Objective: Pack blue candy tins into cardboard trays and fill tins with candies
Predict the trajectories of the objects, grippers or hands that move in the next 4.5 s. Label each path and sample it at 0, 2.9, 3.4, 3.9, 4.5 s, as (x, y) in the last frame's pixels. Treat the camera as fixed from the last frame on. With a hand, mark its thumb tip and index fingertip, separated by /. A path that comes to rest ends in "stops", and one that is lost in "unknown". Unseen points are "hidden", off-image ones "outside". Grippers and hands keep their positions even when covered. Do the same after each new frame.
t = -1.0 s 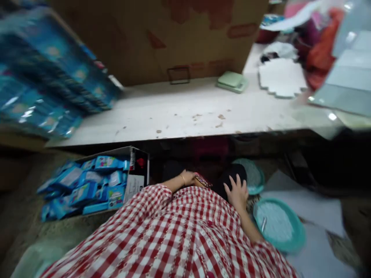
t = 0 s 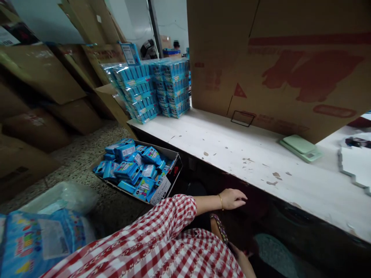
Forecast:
teal basin of candies: hidden outside outside outside (252, 219)
right hand: (227, 254)/(222, 244) outside unknown

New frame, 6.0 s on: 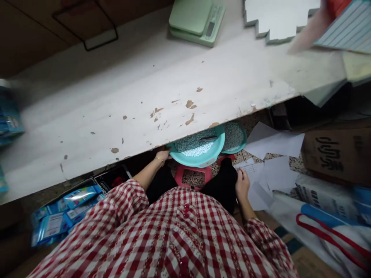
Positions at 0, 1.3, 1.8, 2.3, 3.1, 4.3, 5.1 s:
teal basin of candies: (197, 147) (200, 145) (195, 149) (174, 157) (184, 148) (170, 165) (170, 165)
metal scoop: (209, 138) (209, 138) (209, 138) (209, 138) (209, 138) (209, 138) (187, 145)
blue candy box: hidden hidden hidden hidden (65, 213) (146, 200) (144, 180)
left hand: (171, 148)/(171, 145) (171, 138)/(172, 136) unknown
right hand: (237, 173)/(235, 170) (211, 152)/(215, 150) (208, 155)/(212, 153) (191, 165)/(194, 161) (195, 163)/(202, 160) (155, 200)/(150, 190) (187, 161)/(188, 159)

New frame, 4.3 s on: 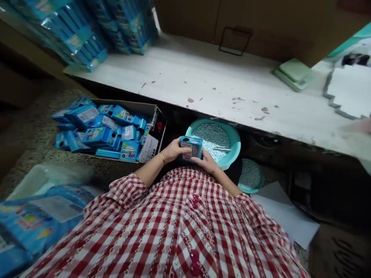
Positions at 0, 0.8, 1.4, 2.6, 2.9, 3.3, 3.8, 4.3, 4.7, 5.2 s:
metal scoop: (221, 149) (219, 146) (210, 142) (219, 148) (209, 143) (218, 139) (212, 136) (205, 143) (213, 140) (211, 137)
blue candy box: (191, 147) (189, 137) (189, 135) (196, 131) (191, 129) (198, 132) (205, 137) (192, 129) (194, 130) (205, 137)
left hand: (192, 151)/(190, 140) (191, 138)/(187, 132) (191, 135)/(187, 130) (199, 136)/(195, 129) (194, 132)/(189, 126) (199, 136)/(197, 129) (204, 141)/(205, 134) (194, 133)/(191, 127) (196, 134)/(193, 127) (204, 141)/(205, 134)
right hand: (196, 154)/(195, 144) (228, 151)/(226, 152) (213, 146)/(209, 144) (227, 146)/(223, 147) (213, 147)/(208, 145) (230, 144)/(222, 142) (225, 135)/(222, 137) (208, 146)/(204, 145) (223, 143)/(218, 142) (223, 137)/(220, 140)

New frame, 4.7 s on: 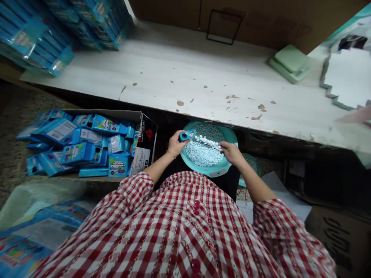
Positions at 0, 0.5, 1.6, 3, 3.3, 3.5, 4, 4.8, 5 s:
metal scoop: (209, 143) (207, 143) (208, 144) hidden hidden (253, 83) (206, 135) (202, 145) (196, 145)
blue candy box: (188, 136) (200, 142) (198, 142) hidden hidden (250, 87) stops
blue candy box: hidden hidden hidden hidden (118, 140) (118, 140) (157, 134) (177, 163) (176, 151)
left hand: (190, 140)/(186, 133) (199, 146)/(200, 139) (199, 145)/(199, 138) (128, 128)/(121, 122) (128, 145)/(117, 137) (126, 145)/(116, 137) (152, 144)/(149, 114) (175, 157)/(172, 156) (169, 147)/(171, 146)

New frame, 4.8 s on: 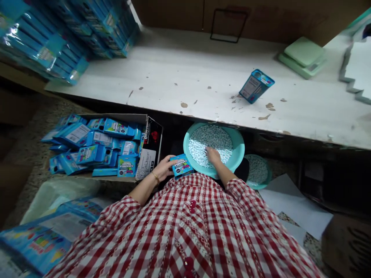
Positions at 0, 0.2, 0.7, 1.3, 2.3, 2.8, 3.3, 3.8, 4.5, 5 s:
metal scoop: (206, 147) (201, 146) (214, 146) (227, 147) (212, 144) (216, 146) (209, 149) (215, 144) (222, 146) (203, 147)
blue candy box: (181, 164) (180, 153) (196, 140) (196, 140) (200, 143) (201, 141) (192, 142) (191, 139) (199, 142) (190, 140)
left hand: (179, 159)/(177, 157) (173, 149)/(176, 147) (187, 140)/(189, 138) (187, 139)/(188, 136) (191, 139)/(193, 139) (192, 138)/(195, 136) (183, 140)/(185, 139) (183, 138)/(184, 137) (190, 139)/(192, 138) (180, 139)/(182, 137)
right hand: (209, 153)/(207, 151) (206, 153)/(205, 149) (226, 154)/(221, 146) (235, 153)/(232, 149) (223, 150)/(219, 146) (225, 150)/(222, 146) (211, 150)/(213, 147) (223, 153)/(222, 147) (229, 152)/(228, 145) (204, 152)/(204, 147)

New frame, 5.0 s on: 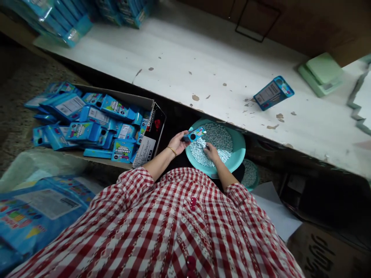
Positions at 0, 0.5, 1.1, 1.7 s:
metal scoop: (204, 144) (216, 146) (228, 150) (220, 136)
blue candy box: (194, 135) (200, 138) (202, 140) (198, 138)
left hand: (184, 132)/(187, 131) (191, 133)/(194, 132) (192, 135)/(196, 134) (189, 132)/(193, 133)
right hand: (205, 149)/(204, 144) (224, 156)/(221, 148) (236, 158)/(234, 151) (226, 145)/(225, 138)

